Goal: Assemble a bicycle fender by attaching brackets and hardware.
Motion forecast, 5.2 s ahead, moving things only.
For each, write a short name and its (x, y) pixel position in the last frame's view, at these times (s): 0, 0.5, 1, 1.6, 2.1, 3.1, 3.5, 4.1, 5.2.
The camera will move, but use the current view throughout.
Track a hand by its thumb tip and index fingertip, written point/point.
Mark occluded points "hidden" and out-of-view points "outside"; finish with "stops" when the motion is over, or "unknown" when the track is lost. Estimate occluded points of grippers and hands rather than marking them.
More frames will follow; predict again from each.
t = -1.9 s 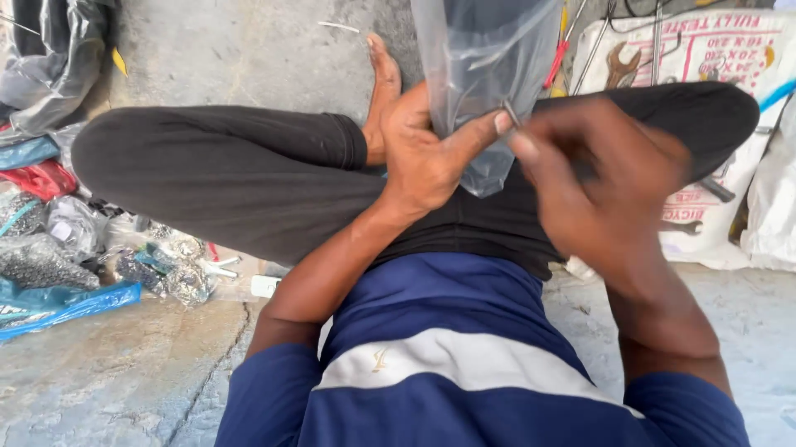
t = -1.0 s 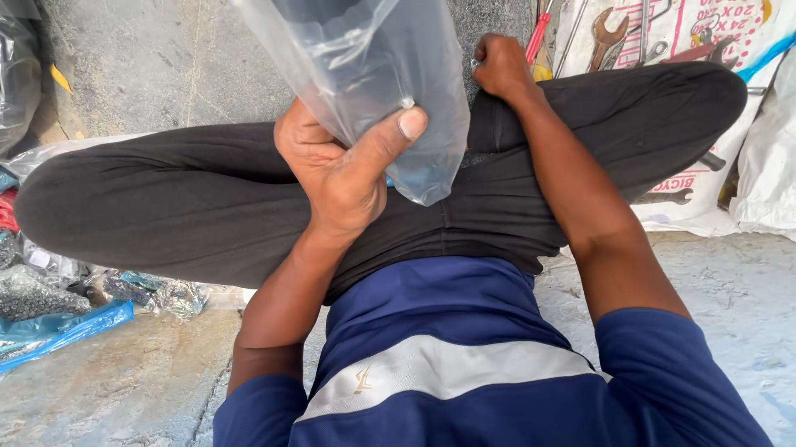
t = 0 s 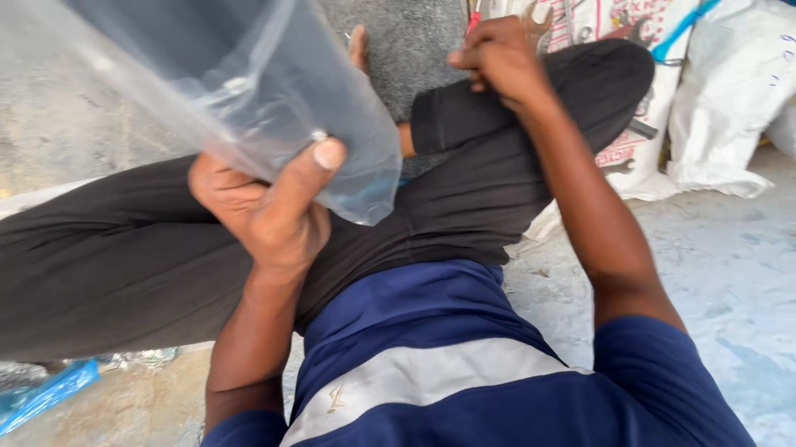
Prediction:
black fender in clear plastic sleeve: (211, 75) (227, 94) (224, 100) (213, 103) (270, 102) (243, 9) (277, 47) (292, 56) (318, 26)
oval metal bracket plate: hidden (617, 107) (620, 108) (615, 108) (467, 195) (289, 183) (334, 168) (321, 124) (346, 113)
left hand: (323, 151)/(305, 134) (286, 142)/(263, 119) (281, 149)/(265, 146) (274, 151)/(251, 140) (331, 173)/(304, 143) (305, 187)/(297, 162) (278, 204)/(283, 135) (228, 121)/(222, 94) (337, 98)/(328, 83)
right hand: (462, 57)/(472, 61) (627, 110)/(630, 111) (635, 106)/(636, 100) (621, 106)/(627, 94) (483, 180)/(497, 169) (282, 177)/(316, 112) (342, 160)/(359, 71) (338, 124)/(342, 27) (363, 117)/(370, 17)

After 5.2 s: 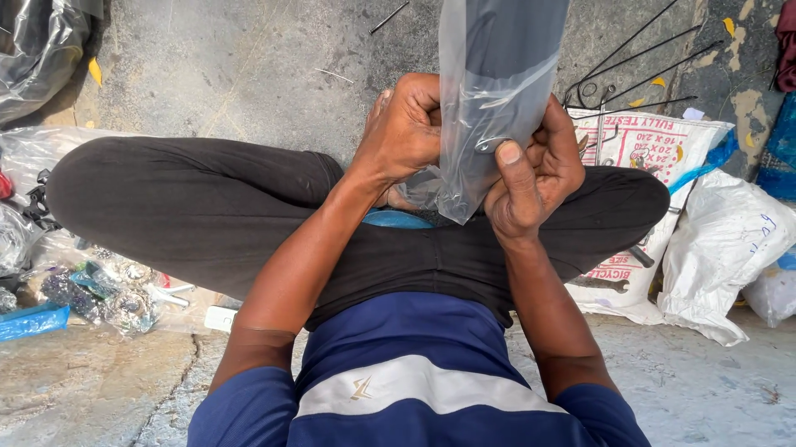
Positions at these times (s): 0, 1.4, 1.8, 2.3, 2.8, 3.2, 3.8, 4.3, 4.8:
black fender in clear plastic sleeve: (500, 81) (493, 84) (493, 81) (482, 78) (485, 81) (488, 84) (451, 92) (408, 32) (344, 32)
oval metal bracket plate: (491, 144) (491, 153) (482, 155) (475, 145) (491, 139) (498, 138) (480, 122) (447, 128) (417, 145)
small silver nut: hidden (500, 143) (490, 147) (483, 139) (487, 147) (491, 149) (473, 133) (441, 120) (408, 141)
left hand: (483, 133)/(479, 120) (483, 176)/(489, 142) (477, 176)/(484, 145) (479, 170)/(482, 140) (479, 173)/(480, 136) (484, 172)/(487, 134) (473, 172)/(466, 143) (465, 168)/(437, 127) (430, 163)/(406, 137)
right hand: (510, 150)/(538, 89) (504, 150)/(516, 143) (495, 156)/(504, 151) (488, 147)/(496, 144) (488, 152)/(500, 157) (494, 153)/(508, 149) (522, 104)/(525, 107) (533, 120)/(536, 120) (421, 47)/(414, 34)

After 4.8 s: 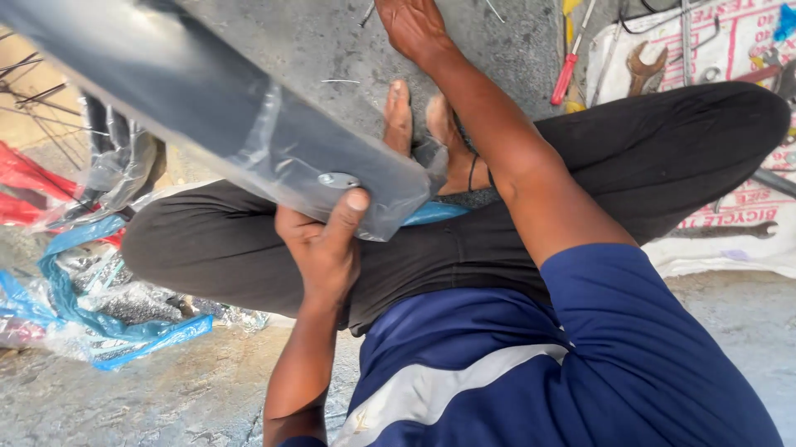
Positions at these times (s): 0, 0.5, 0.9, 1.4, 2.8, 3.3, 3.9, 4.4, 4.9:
black fender in clear plastic sleeve: (211, 106) (234, 120) (292, 119) (313, 106) (404, 104) (366, 116) (373, 108) (322, 92) (294, 56)
long steel nail: (368, 14) outside (425, 194) (379, 201) (440, 180) (429, 196) hidden hidden (412, 170)
oval metal bracket plate: (338, 180) (305, 167) (343, 161) (368, 152) (434, 141) (399, 137) (421, 150) (415, 174) (393, 146)
small silver nut: (327, 179) (298, 163) (337, 157) (363, 147) (434, 132) (398, 130) (419, 145) (412, 171) (389, 141)
left hand: (354, 196)/(328, 173) (327, 180)/(304, 154) (362, 175)/(341, 149) (379, 171)/(355, 149) (440, 161)/(427, 132) (416, 159)/(392, 137) (425, 178)/(414, 156) (422, 195)/(406, 173) (408, 169)/(382, 151)
right hand: (406, 15)/(393, 4) outside (426, 184)/(431, 167) (374, 206)/(381, 192) (476, 200)/(481, 194) (467, 227)/(479, 219) (427, 189)/(436, 186) (421, 197)/(422, 197) (424, 190)/(432, 144)

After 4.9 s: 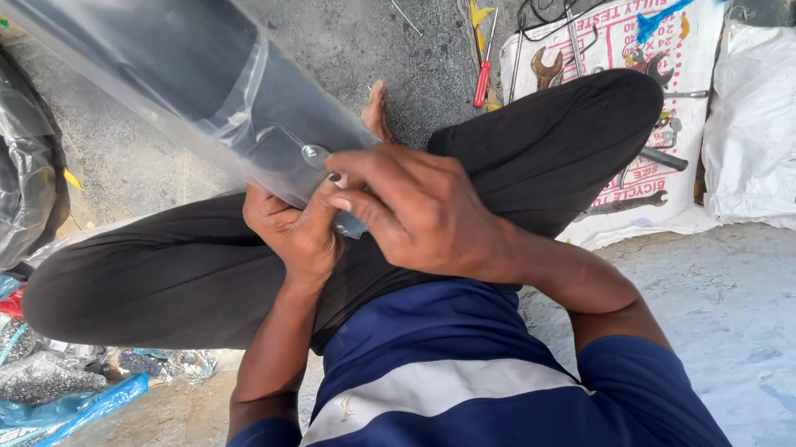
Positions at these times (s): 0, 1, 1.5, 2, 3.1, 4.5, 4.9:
black fender in clear plastic sleeve: (193, 75) (237, 168) (246, 121) (548, 187) (486, 204) (419, 189) (460, 262)
long steel nail: (335, 178) (279, 198) (385, 231) (426, 230) (400, 308) hidden hidden
oval metal bracket plate: (316, 156) (264, 193) (377, 223) hidden hidden hidden hidden
small silver nut: (311, 153) (253, 188) (371, 220) hidden hidden hidden hidden
black wire fender stay: hidden outside outside hidden (417, 371) hidden (400, 203)
left hand: (335, 178)/(305, 163) (281, 199)/(259, 190) (388, 223)/(369, 197) (409, 282)/(418, 270) (393, 277)/(398, 268) (378, 282)/(367, 267) (375, 282)/(378, 270)
right hand: (351, 195)/(349, 149) outside (616, 1)/outside (609, 50)/outside (528, 256)/(518, 184) (392, 19)/(398, 22) (494, 42)/(458, 8)

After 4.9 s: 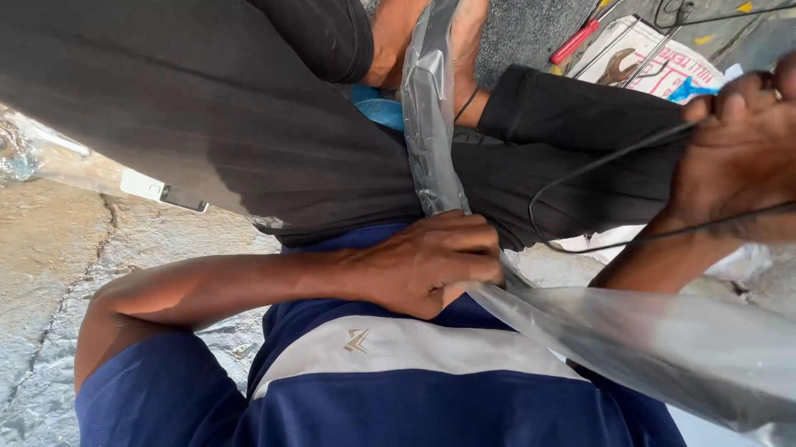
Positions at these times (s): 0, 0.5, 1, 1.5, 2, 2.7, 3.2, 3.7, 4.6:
black fender in clear plastic sleeve: (647, 348) (538, 304) (538, 308) (533, 301) (522, 312) (531, 309) (531, 311) (534, 313) (537, 320)
oval metal bracket plate: hidden hidden (526, 305) (526, 306) (514, 318) (520, 320) (520, 320) (522, 321) (527, 334)
black wire fender stay: (535, 217) (574, 237) (592, 248) (592, 237) (587, 253) (589, 259) (586, 266) (597, 259) (595, 277)
left hand: (459, 287)/(489, 284) (500, 290)/(497, 277) (505, 293)/(507, 294) (499, 296)/(507, 298) (494, 326)/(487, 309) (495, 310)/(500, 303) (498, 316)/(502, 307) (500, 316)/(496, 306) (500, 322)/(511, 317)
right hand: outside/(782, 83) (702, 220)/(738, 174) (694, 189)/(708, 157) (684, 217)/(710, 162) (677, 180)/(663, 150) (693, 197)/(682, 157) (718, 199)/(705, 166) (705, 182)/(687, 156) (679, 127)/(628, 125)

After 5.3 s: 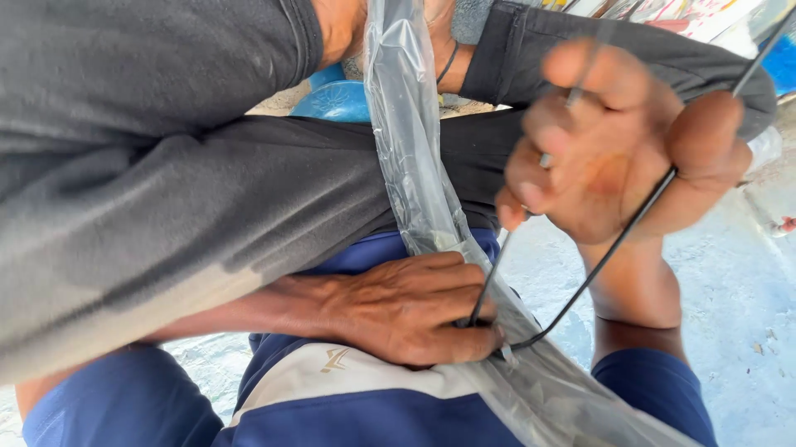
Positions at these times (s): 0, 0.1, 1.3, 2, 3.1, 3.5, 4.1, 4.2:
black fender in clear plastic sleeve: (522, 354) (532, 354) outside outside (671, 25) (700, 45) (712, 32) (709, 39)
oval metal bracket plate: (507, 354) (516, 349) outside outside (693, 63) (701, 95) (704, 87) (716, 86)
small silver nut: hidden hidden outside outside (721, 42) (729, 76) (729, 70) (737, 75)
small silver nut: hidden hidden hidden hidden (693, 114) (710, 133) (713, 133) (716, 127)
black wire fender stay: (535, 339) (545, 340) hidden hidden outside outside stops
left hand: (468, 349)/(494, 342) (468, 340)/(496, 341) outside (649, 61)/outside (643, 136)/(674, 57) (650, 151)/(686, 55) (648, 135)/(672, 67) (655, 135)/(680, 69)
right hand: (715, 107)/(560, 83) (768, 80)/(536, 65) outside (724, 22)/outside (702, 129)/(724, 113) (737, 128)/outside (714, 144)/(761, 153) (718, 169)/(761, 155)

